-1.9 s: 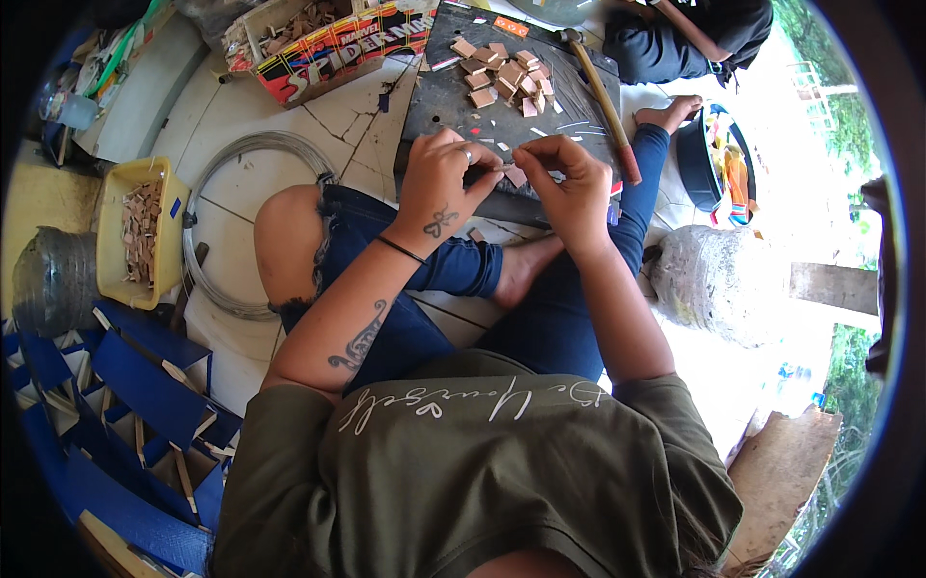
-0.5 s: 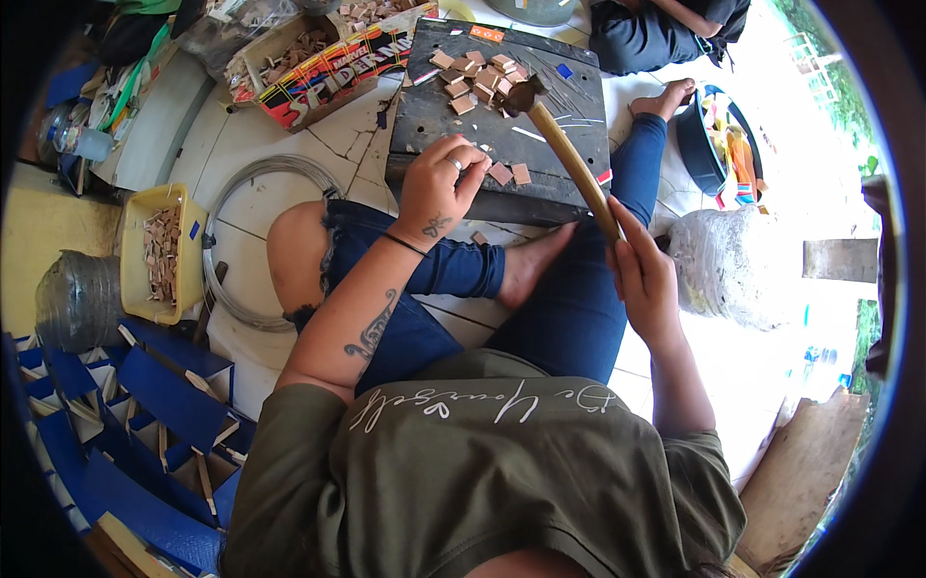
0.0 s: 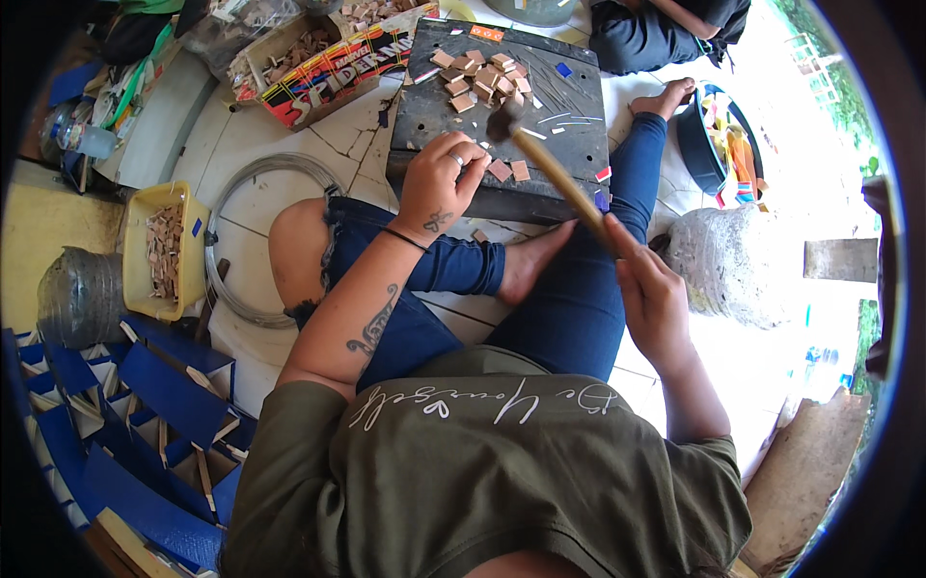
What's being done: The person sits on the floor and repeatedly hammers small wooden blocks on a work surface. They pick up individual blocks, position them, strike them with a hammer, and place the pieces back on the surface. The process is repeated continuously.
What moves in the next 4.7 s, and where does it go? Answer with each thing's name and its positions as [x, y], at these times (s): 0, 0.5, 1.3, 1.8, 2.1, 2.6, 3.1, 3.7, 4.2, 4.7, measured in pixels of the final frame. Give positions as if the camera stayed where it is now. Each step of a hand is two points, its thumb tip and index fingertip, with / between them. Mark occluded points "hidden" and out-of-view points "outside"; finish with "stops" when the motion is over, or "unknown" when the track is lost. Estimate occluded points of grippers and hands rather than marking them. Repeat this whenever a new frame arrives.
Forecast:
wooden-handled hammer: [561, 179] [559, 182] [567, 177] [616, 100] [577, 71] [567, 73] stops
small wooden block: [485, 153] [487, 153] [486, 153] [463, 143] hidden hidden hidden hidden hidden hidden
thin metal wire pin: hidden hidden hidden hidden hidden hidden hidden [532, 124] [493, 157] [491, 154]
left hand: [486, 159]/[479, 159] [485, 159]/[480, 160] [485, 158]/[481, 160] [461, 149]/[456, 148] [183, 211]/[180, 210] [327, 119]/[317, 101] [461, 114]/[459, 100] [480, 171]/[476, 158] [484, 170]/[478, 163] [486, 166]/[479, 159]
right hand: [621, 266]/[610, 218] [621, 269]/[609, 223] [624, 263]/[615, 217] [641, 162]/[641, 130] [598, 121]/[601, 98] [546, 93]/[556, 94] [548, 99]/[556, 99] [533, 121]/[524, 111] [498, 154]/[503, 150] [491, 154]/[500, 150]

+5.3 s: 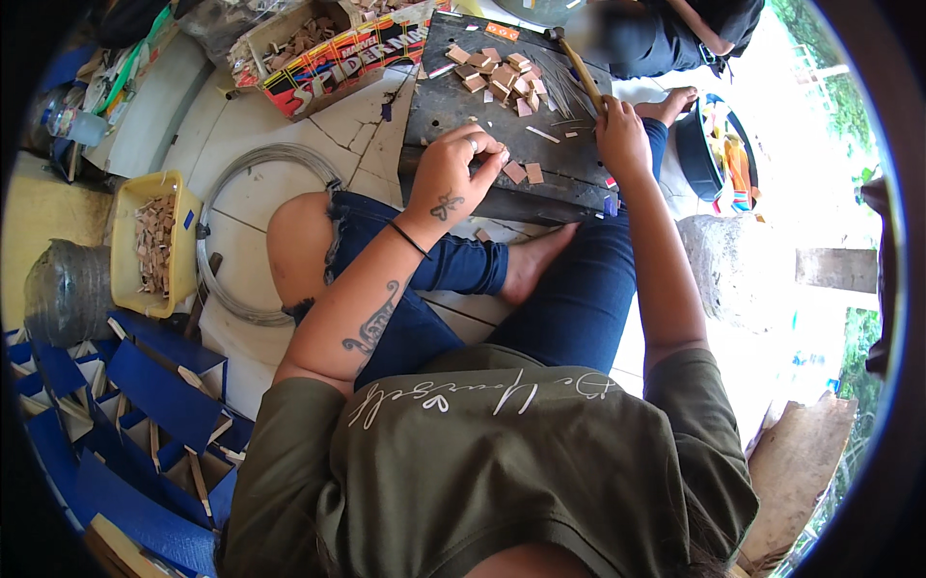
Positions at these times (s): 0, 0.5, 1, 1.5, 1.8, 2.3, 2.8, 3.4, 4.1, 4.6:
wooden-handled hammer: [592, 90] [591, 159] [568, 191] [569, 191] [572, 189] [574, 186] [579, 185] [610, 89] [590, 81] [590, 81]
small wooden block: [503, 155] [502, 148] [501, 148] [501, 150] [501, 149] [501, 148] [500, 147] [378, 132] hidden hidden
left hand: [503, 153]/[496, 154] [500, 152]/[492, 155] [499, 154]/[493, 157] [497, 155]/[491, 156] [498, 154]/[490, 156] [498, 152]/[490, 155] [498, 153]/[490, 156] [372, 134]/[370, 133] [248, 119]/[233, 86] [484, 107]/[492, 88]
right hand: [595, 113]/[603, 96] [621, 249]/[617, 204] [606, 267]/[602, 217] [610, 265]/[609, 215] [605, 265]/[604, 217] [603, 264]/[601, 219] [609, 263]/[609, 215] [615, 116]/[620, 96] [606, 116]/[595, 108] [583, 132]/[580, 122]

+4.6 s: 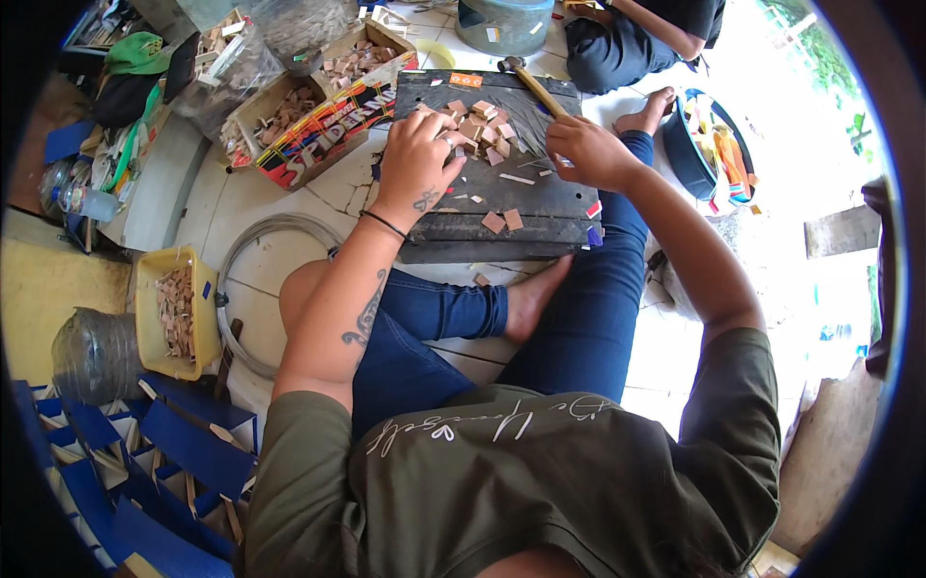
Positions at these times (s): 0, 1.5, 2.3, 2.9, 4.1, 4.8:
wooden-handled hammer: [554, 110] [554, 110] [554, 110] [554, 110] [554, 110] [576, 120]
thin metal wire pin: hidden [480, 207] [482, 212] [519, 212] [480, 200] hidden
left hand: [459, 160]/[463, 141] [475, 220]/[469, 214] [475, 221]/[469, 212] [461, 215]/[455, 210] [484, 213]/[476, 212] [483, 210]/[476, 214]
right hand: [561, 165]/[556, 154] [487, 205]/[489, 199] [488, 203]/[489, 196] [518, 198]/[521, 197] [483, 207]/[489, 198] [588, 157]/[580, 143]

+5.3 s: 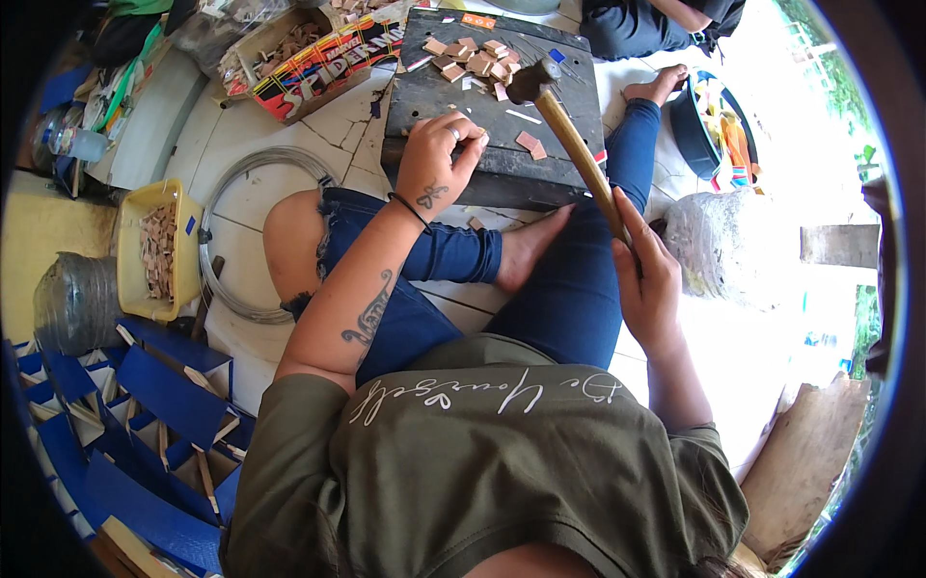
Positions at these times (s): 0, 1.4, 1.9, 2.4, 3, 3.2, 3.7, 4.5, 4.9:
wooden-handled hammer: [579, 153] [556, 173] [600, 143] [545, 176] [562, 164] [587, 147] [583, 151] [553, 169] [572, 162]
small wooden block: [482, 133] [481, 134] [490, 147] [457, 154] [460, 150] [481, 140] stops
thin metal wire pin: hidden hidden [509, 149] [474, 144] [480, 141] hidden hidden hidden hidden
left hand: [484, 141]/[476, 145] [484, 143]/[476, 146] [494, 149]/[494, 141] [458, 158]/[458, 150] [459, 157]/[459, 149] [478, 152]/[479, 138] [488, 142]/[484, 141] stops
right hand: [616, 242]/[617, 190] [600, 248]/[598, 194] [616, 241]/[621, 194] [577, 250]/[572, 203] [590, 234]/[587, 189] [607, 228]/[609, 183] [609, 239]/[610, 191] [601, 251]/[597, 196] [603, 252]/[597, 199]

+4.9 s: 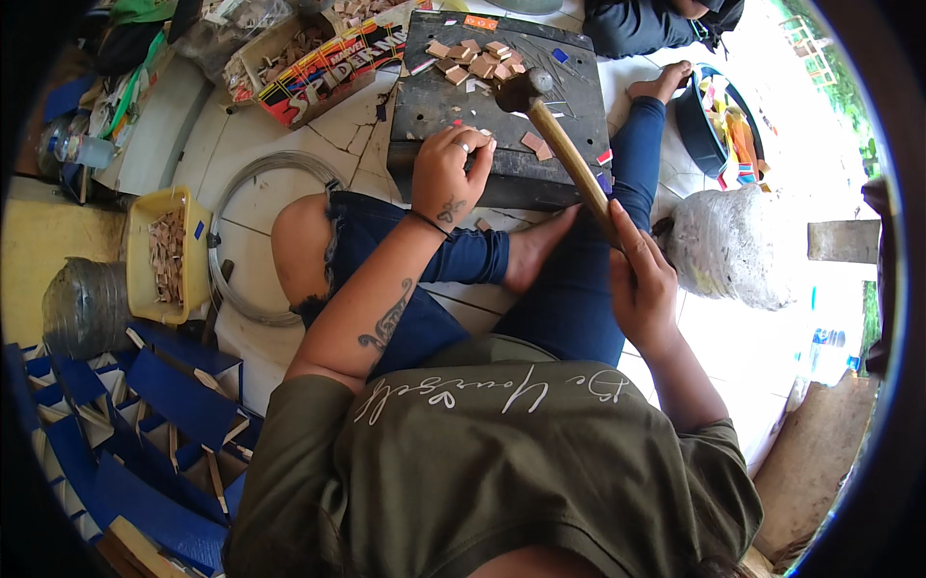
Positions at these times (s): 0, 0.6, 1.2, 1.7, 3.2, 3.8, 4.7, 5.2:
wooden-handled hammer: [573, 165] [623, 97] [576, 59] [578, 77] stops
thin metal wire pin: hidden hidden hidden hidden [544, 104] [499, 147] stops
left hand: [490, 143]/[485, 145] [495, 148]/[492, 142] [145, 242]/[135, 241] [382, 87]/[377, 59] [484, 145]/[483, 132] [487, 160]/[480, 148] stops
right hand: [608, 253]/[602, 200] [633, 172]/[635, 130] [570, 104]/[577, 90] [565, 87]/[567, 86] [532, 120]/[537, 119] [500, 139]/[505, 132] stops

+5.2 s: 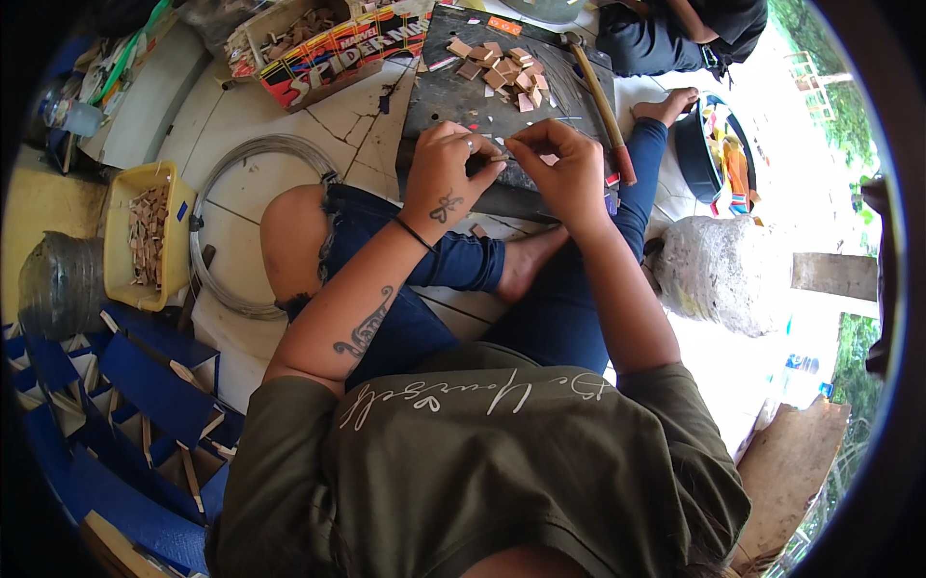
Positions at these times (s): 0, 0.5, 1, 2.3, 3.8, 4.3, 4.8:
wooden-handled hammer: [605, 105] [605, 105] [606, 98] [586, 181] [602, 97] [592, 83] [592, 83]
left hand: [500, 166]/[494, 156] [502, 159]/[497, 153] [504, 153]/[498, 153] [500, 155]/[494, 157] [197, 172]/[195, 170] [178, 172]/[161, 159] [458, 59]/[468, 40]
right hand: [512, 147]/[516, 140] [505, 147]/[514, 141] [610, 123]/[618, 103] [616, 266]/[618, 214] [610, 131]/[613, 104] [560, 94]/[569, 95] [556, 95]/[567, 96]

